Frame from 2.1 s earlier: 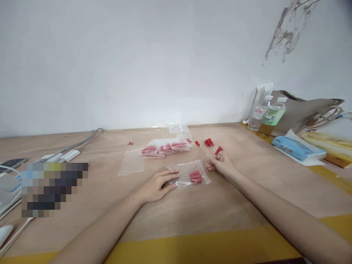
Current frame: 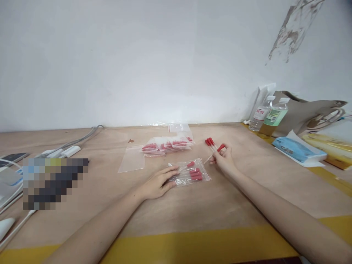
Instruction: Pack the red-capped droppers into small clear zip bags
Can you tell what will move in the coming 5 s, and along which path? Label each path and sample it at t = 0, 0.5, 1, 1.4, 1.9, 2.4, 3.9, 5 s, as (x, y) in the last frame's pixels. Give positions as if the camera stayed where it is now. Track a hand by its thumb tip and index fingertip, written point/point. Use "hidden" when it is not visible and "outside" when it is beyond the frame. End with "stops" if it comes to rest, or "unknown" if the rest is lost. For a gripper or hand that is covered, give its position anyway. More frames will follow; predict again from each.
clear zip bag: (188, 172) (189, 172) (188, 172) (188, 173) (191, 170) (211, 139) (190, 142) (190, 142)
clear zip bag: (132, 159) (132, 159) (132, 159) (132, 159) (132, 159) (133, 156) (185, 180) (185, 176)
red-capped dropper: (216, 153) (200, 165) hidden hidden hidden hidden hidden hidden
red-capped dropper: hidden hidden hidden hidden hidden hidden (213, 145) (210, 157)
left hand: (175, 183)/(182, 173) (175, 183)/(182, 173) (175, 183)/(182, 173) (175, 183)/(182, 172) (173, 177)/(176, 168) (140, 159)/(134, 156) (180, 191)/(185, 177) (180, 189)/(185, 179)
right hand: (211, 153)/(221, 145) (203, 159)/(206, 159) (198, 164)/(204, 164) (197, 161)/(193, 168) (200, 163)/(206, 160) (220, 138)/(229, 134) (212, 147)/(216, 148) (206, 156)/(214, 150)

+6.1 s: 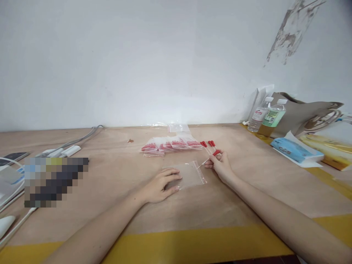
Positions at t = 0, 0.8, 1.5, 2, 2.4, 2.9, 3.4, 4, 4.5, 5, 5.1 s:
red-capped dropper: (211, 158) (191, 173) (188, 179) (189, 179) (189, 179) (188, 178) hidden hidden hidden hidden hidden
red-capped dropper: (215, 147) (215, 147) (215, 147) (215, 151) (214, 155) (203, 163) (190, 174) hidden hidden hidden hidden
red-capped dropper: (212, 147) (212, 147) (212, 147) (212, 147) (212, 147) (212, 147) (212, 147) (213, 148) (215, 154) (204, 163) (199, 165)
left hand: (179, 188)/(184, 178) (178, 188)/(184, 174) (177, 186)/(183, 176) (176, 187)/(182, 177) (177, 187)/(183, 177) (177, 186)/(182, 172) (177, 186)/(182, 173) (176, 184)/(176, 182) (175, 184)/(182, 179) (177, 186)/(182, 171) (177, 186)/(182, 170)
right hand: (209, 154)/(216, 152) (195, 174)/(192, 172) (204, 164)/(203, 164) unknown

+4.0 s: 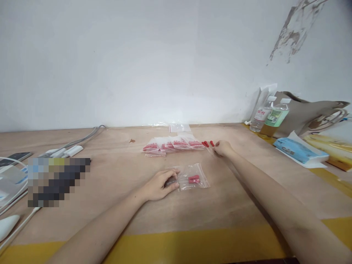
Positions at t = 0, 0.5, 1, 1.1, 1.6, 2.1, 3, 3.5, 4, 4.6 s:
red-capped dropper: (215, 147) (216, 154) (206, 163) (201, 165) (190, 173) hidden hidden hidden hidden hidden
red-capped dropper: (210, 148) (210, 148) (210, 148) (210, 148) (210, 148) (210, 148) (211, 158) (202, 164) (189, 170) hidden
left hand: (178, 184)/(178, 182) (177, 184)/(184, 179) (179, 186)/(184, 171) (179, 186)/(184, 170) (179, 186)/(184, 170) (179, 187)/(178, 180) unknown
right hand: (213, 149)/(215, 149) (214, 153)/(213, 153) (207, 159)/(209, 156) (205, 161)/(205, 160) (198, 172)/(195, 170) (212, 150)/(214, 147) (206, 159)/(219, 149) (204, 160)/(207, 158) (197, 169)/(197, 162) (208, 151)/(209, 148)

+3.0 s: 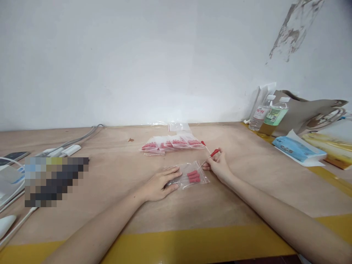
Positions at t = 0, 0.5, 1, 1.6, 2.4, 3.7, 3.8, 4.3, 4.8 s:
red-capped dropper: (210, 157) (201, 163) (188, 169) hidden hidden hidden hidden hidden hidden
red-capped dropper: (207, 147) (207, 147) (207, 147) (208, 147) (202, 157) (187, 168) hidden hidden hidden
right hand: (205, 158)/(218, 148) (203, 159)/(206, 157) (196, 168)/(196, 161) (207, 150)/(208, 147) (202, 155)/(208, 151) (193, 165)/(191, 168) (194, 166)/(192, 168) (197, 176)/(198, 171) (196, 183)/(192, 179)

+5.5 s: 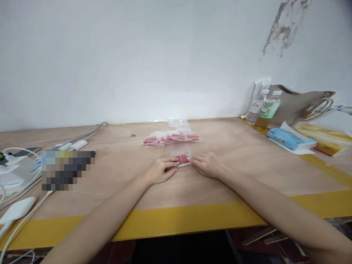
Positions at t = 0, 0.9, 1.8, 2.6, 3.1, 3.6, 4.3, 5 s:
clear zip bag: (181, 157) (178, 154) (178, 154) (177, 155) (177, 155) (176, 155) (179, 157) (219, 143)
left hand: (176, 169)/(181, 165) (182, 164)/(185, 163) (182, 163)/(183, 165) (170, 164)/(170, 165) (171, 162)/(170, 164) (171, 163)/(167, 167) (176, 167)/(178, 160) (175, 143)/(178, 137)
right hand: (193, 163)/(194, 165) (186, 163)/(184, 163) (189, 162)/(187, 163) (194, 162)/(191, 163) (187, 161)/(184, 160) (184, 161)/(186, 163) (190, 163)/(185, 163) (225, 147)/(222, 144)

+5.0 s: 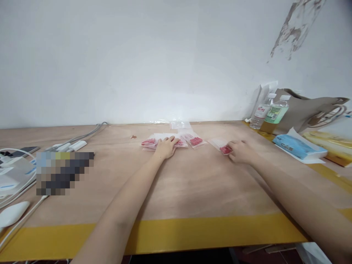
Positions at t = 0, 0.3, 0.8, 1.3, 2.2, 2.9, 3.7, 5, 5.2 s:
clear zip bag: (194, 139) (192, 140) (176, 153) (177, 152) (176, 151) (178, 151) (179, 152) (218, 146) (219, 144)
pile of bagged droppers: (163, 142) (151, 142) (144, 143) stops
left hand: (176, 146)/(179, 140) (162, 147)/(166, 141) (174, 167)/(177, 158) (176, 162)/(180, 159) (183, 160)/(183, 161) (182, 160)/(182, 160) (178, 159)/(177, 160) (187, 145)/(188, 136) (186, 145)/(184, 141)
right hand: (229, 152)/(225, 148) (192, 152)/(191, 144) (186, 167)/(178, 155) (190, 159)/(185, 158) (186, 160)/(185, 160) (187, 159)/(184, 159) (190, 157)/(189, 158) (230, 145)/(223, 143) (232, 151)/(225, 146)

